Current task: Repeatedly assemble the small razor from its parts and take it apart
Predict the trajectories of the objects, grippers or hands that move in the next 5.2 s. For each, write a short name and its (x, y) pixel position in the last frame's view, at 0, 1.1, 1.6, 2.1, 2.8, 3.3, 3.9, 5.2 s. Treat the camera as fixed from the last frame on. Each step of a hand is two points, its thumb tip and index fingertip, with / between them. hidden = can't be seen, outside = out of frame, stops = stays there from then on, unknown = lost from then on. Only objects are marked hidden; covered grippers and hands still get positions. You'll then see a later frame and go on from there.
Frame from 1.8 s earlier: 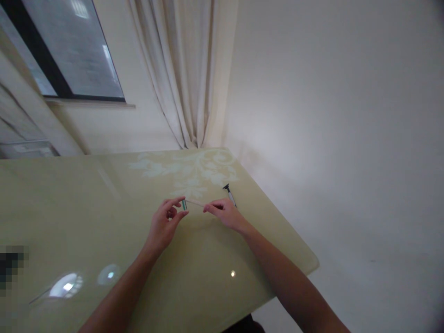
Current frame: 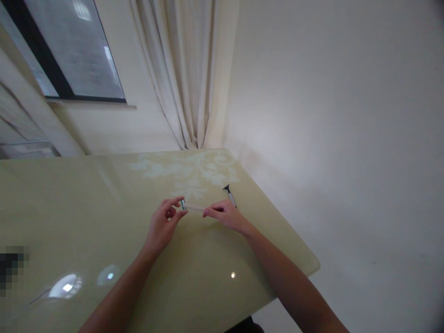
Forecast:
small green razor blade cartridge: (183, 204) (184, 204) (184, 204) (183, 204) (212, 197) stops
pale toothbrush with dark bristles: (203, 211) (204, 208) (204, 206) (209, 201) (241, 182) (243, 192) (244, 194) (246, 195)
left hand: (186, 209)/(185, 198) (186, 209)/(185, 198) (187, 209)/(185, 198) (186, 209)/(183, 198) (213, 200)/(211, 194) (216, 199)/(212, 193) (215, 199)/(212, 194) (214, 197)/(211, 197)
right hand: (204, 210)/(204, 216) (204, 209)/(204, 216) (204, 208)/(204, 215) (210, 200)/(210, 209) (240, 184)/(238, 186) (242, 193)/(241, 194) (245, 195)/(243, 194) (242, 187)/(243, 187)

